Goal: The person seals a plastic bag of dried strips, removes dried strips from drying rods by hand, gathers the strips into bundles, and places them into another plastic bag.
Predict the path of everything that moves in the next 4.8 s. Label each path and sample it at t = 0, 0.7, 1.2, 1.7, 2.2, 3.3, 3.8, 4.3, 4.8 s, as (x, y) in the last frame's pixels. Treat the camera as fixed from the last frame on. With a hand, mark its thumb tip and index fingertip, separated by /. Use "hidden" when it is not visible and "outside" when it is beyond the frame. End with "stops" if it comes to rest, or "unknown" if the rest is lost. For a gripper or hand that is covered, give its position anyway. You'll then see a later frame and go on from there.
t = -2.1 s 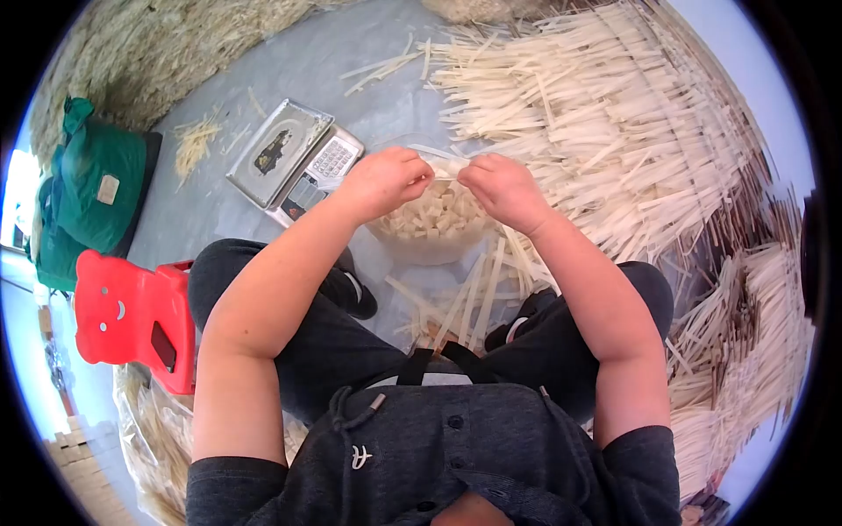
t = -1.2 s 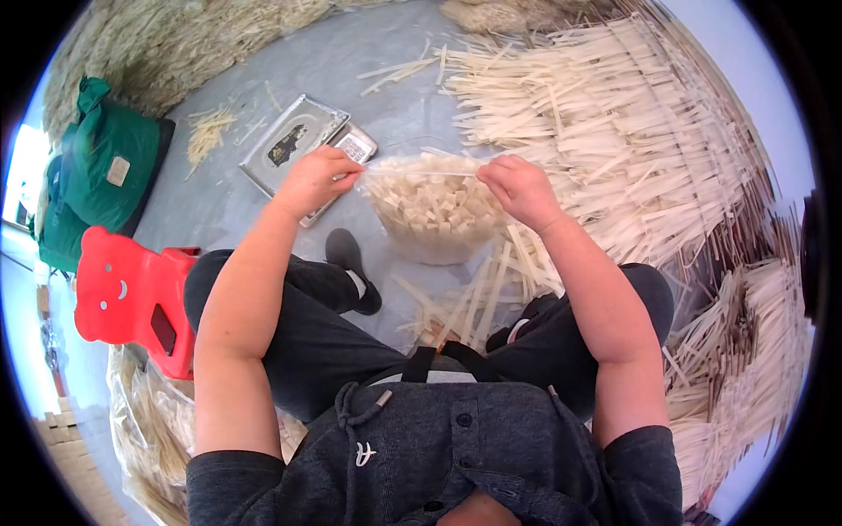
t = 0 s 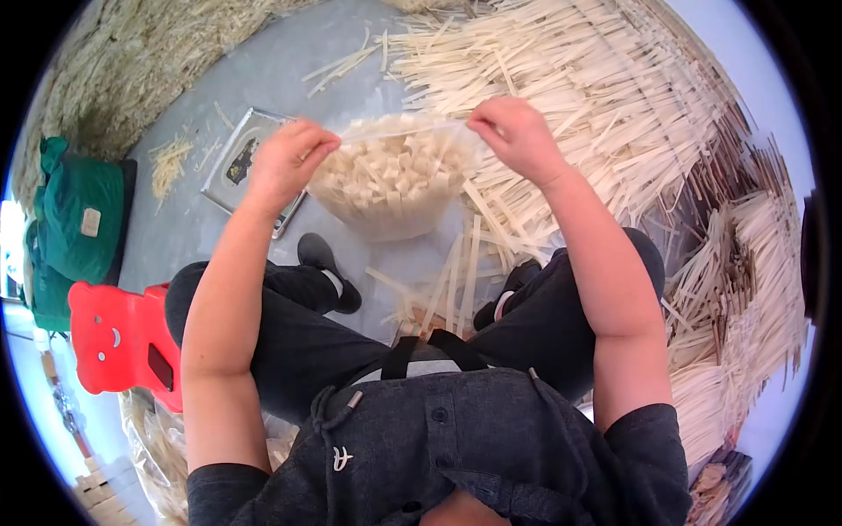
clear plastic bag of dried strips: (391, 178) (391, 189) (389, 193) (393, 194) (393, 193) (394, 195) (392, 195) (389, 187) (397, 200)
left hand: (333, 147)/(331, 141) (282, 141)/(284, 149) (302, 178)/(294, 203) (298, 181)/(288, 197) (298, 170)/(289, 176) (353, 175)/(352, 169) (305, 180)/(297, 198) (300, 170)/(294, 188) (316, 192)/(310, 205)
right hand: (476, 126)/(482, 123) (494, 116)/(506, 130) (479, 166)/(496, 177) (491, 147)/(506, 156) (484, 147)/(496, 163) (481, 162)/(482, 156) (474, 142)/(487, 168) (475, 140)/(487, 147) (471, 178)/(477, 193)

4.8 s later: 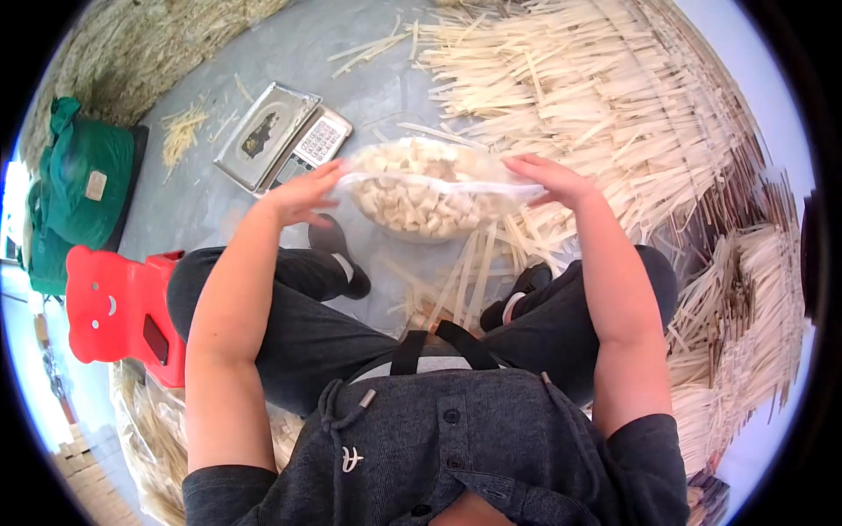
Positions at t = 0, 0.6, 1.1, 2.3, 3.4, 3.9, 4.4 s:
clear plastic bag of dried strips: (424, 189) (425, 252) (387, 107) (189, 511) hidden hidden hidden
left hand: (343, 171)/(333, 185) (390, 218)/(401, 255) (310, 130)/(302, 111) (208, 521)/(191, 505) (453, 211)/(446, 208) (427, 264)/(421, 272) (445, 241)/(437, 241)
right hand: (502, 175)/(504, 191) (466, 224)/(449, 247) (489, 100)/(479, 91) (222, 196)/(212, 169) (658, 203)/(646, 192) (535, 241)/(541, 232) (561, 220)/(558, 217)

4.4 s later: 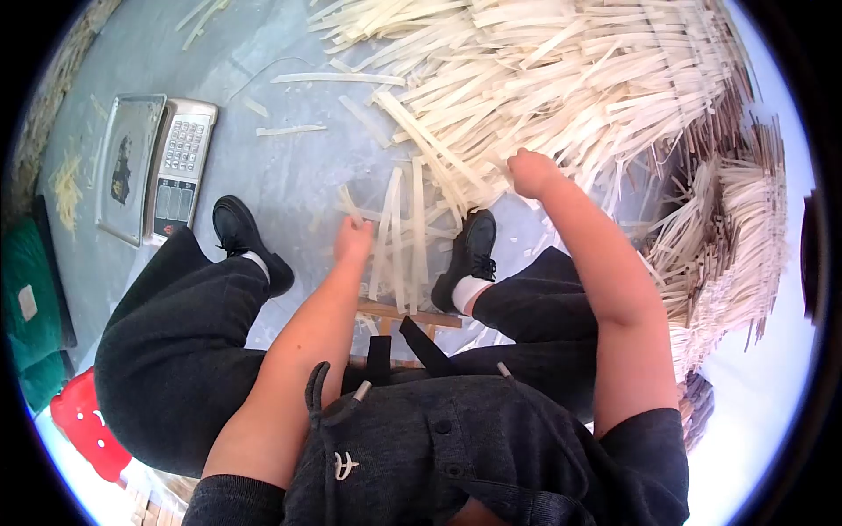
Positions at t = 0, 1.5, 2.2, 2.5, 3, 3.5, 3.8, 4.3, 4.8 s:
small bundle of pale dried strips: (397, 237) (395, 233) (385, 218) (384, 226) (378, 221) (340, 208) (356, 214) (342, 225) (385, 183)
left hand: (368, 223)/(358, 222) (368, 222)/(358, 222) (376, 221)/(369, 214) (362, 213)/(358, 215) (358, 218)/(357, 221) (355, 195)/(342, 197) (361, 219)/(346, 212) (353, 225)/(338, 217) (398, 186)/(386, 162)
right hand: (518, 178)/(514, 172) (445, 168)/(449, 170) (355, 152)/(366, 138) (430, 72)/(424, 78) (370, 228)/(386, 212) (406, 206)/(407, 212) (375, 210)/(378, 213) (351, 222)/(354, 223) (393, 173)/(392, 176)

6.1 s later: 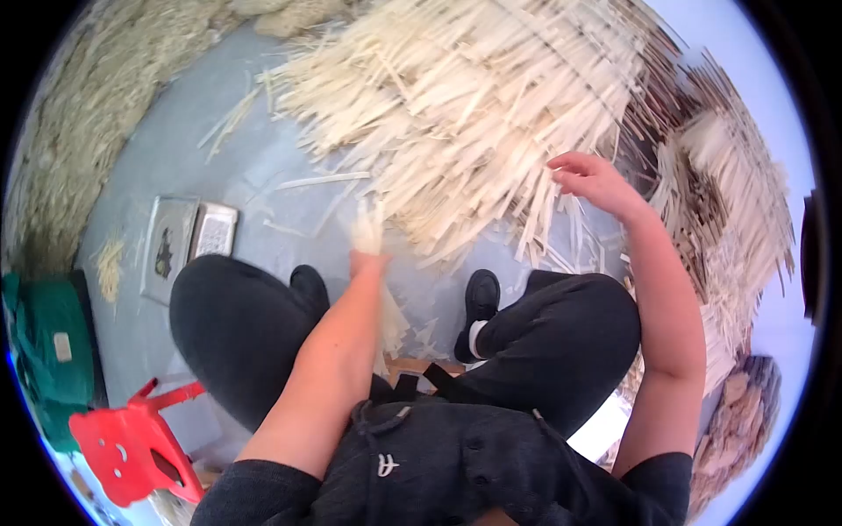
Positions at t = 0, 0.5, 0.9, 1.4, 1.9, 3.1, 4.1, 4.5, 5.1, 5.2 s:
small bundle of pale dried strips: (375, 270) (377, 281) (374, 288) stops
wooden drying rod: hidden hidden hidden (428, 142) (419, 127) (428, 122) (423, 156) (438, 160) (431, 142) (424, 154)
large bundle of pale dried strips: hidden hidden hidden (400, 210) (403, 205) (418, 193) (406, 211) (408, 211) (377, 221) (378, 219)
left hand: (389, 257)/(357, 252) (375, 242)/(347, 238) (378, 208)/(373, 200) (383, 119)/(385, 119) (393, 117)/(400, 109) (387, 107)/(389, 95) (434, 174)/(447, 163) (436, 168)/(445, 157) (419, 135)/(419, 110) (416, 151)/(419, 125)
right hand: (556, 171)/(548, 165) (521, 215)/(519, 202) (510, 214)/(519, 202) (489, 211)/(488, 196) (508, 242)/(505, 221) (550, 217)/(552, 206) (529, 231)/(526, 216) (527, 223)/(526, 212) (499, 228)/(488, 224) (492, 237)/(493, 235)

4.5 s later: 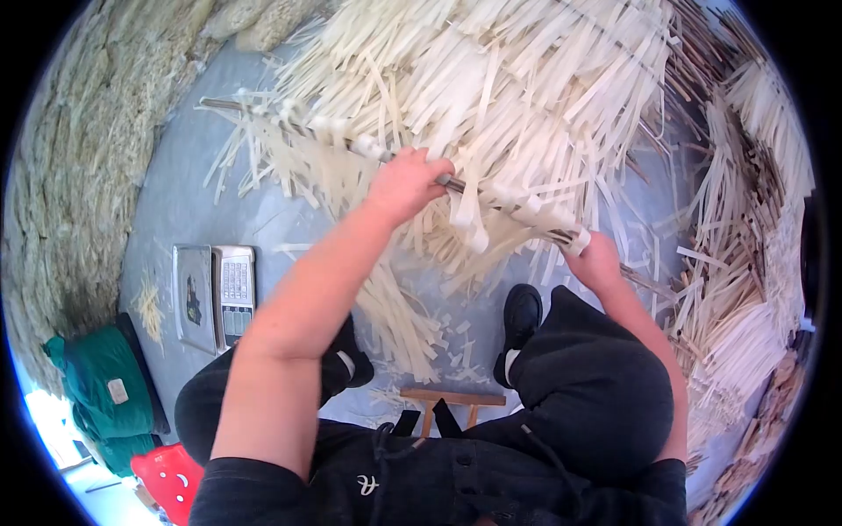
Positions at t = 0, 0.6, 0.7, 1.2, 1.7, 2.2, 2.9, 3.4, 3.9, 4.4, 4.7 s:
wooden drying rod: (441, 180) (415, 175) (420, 177) (423, 183) (487, 212) (491, 230) (591, 264) (607, 284) (606, 357) (701, 525) hidden
large bundle of pale dried strips: (434, 217) (416, 242) (415, 232) (390, 204) (385, 190) (397, 202) (385, 206) (384, 202) (396, 238) stops
left hand: (439, 192)/(448, 177) (392, 176)/(391, 133) (407, 181)/(407, 140) (507, 244)/(519, 223) (460, 202)/(466, 196) (464, 222)/(466, 219) (438, 211)/(444, 204) (430, 210)/(441, 198) (515, 271)/(520, 290) outside/(637, 510) outside
right hand: (563, 245)/(561, 229) (522, 274)/(511, 262) (521, 265)/(524, 259) (525, 261)/(527, 247) (593, 279)/(602, 276) (554, 283)/(559, 273) (654, 304)/(660, 298) (670, 313)/(674, 308) (658, 390)/(658, 384) unknown

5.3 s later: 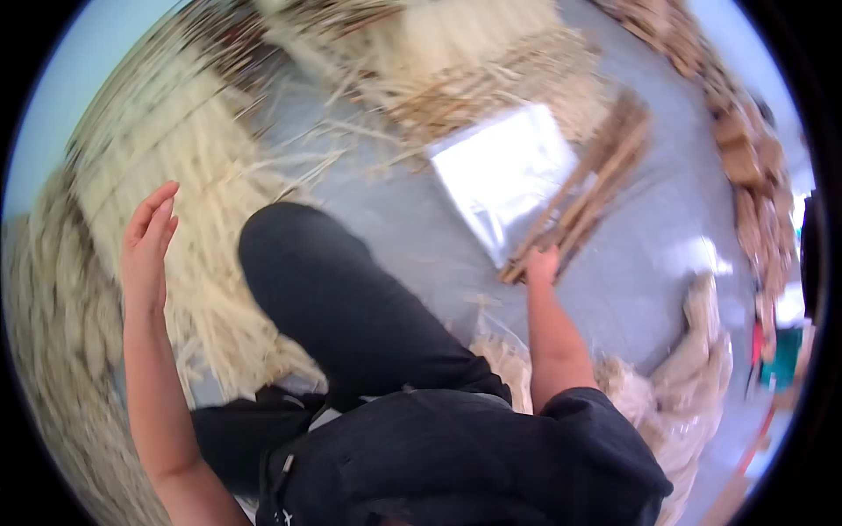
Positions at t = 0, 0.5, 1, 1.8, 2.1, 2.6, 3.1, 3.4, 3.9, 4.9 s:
large bundle of pale dried strips: (217, 316) (217, 316) (217, 316) (220, 318) (196, 326) (136, 344) (225, 348) (249, 346) (254, 348) (212, 356)
left hand: (165, 201)/(172, 185) (104, 375)/(103, 364) (140, 369)/(143, 363) (207, 327)/(217, 327) (188, 335)/(192, 330) (147, 355)/(143, 349) (236, 372)/(252, 367) (256, 379)/(276, 387) (267, 364)/(275, 360) (211, 383)/(220, 385)
right hand: (537, 247)/(548, 245) (488, 171)/(500, 158) (164, 275)/(176, 266) (219, 314)/(227, 295) (202, 326)/(204, 307) (144, 344)/(134, 326) (220, 342)/(227, 331) (250, 330)/(248, 310) (252, 345)/(259, 321) (188, 355)/(192, 350)

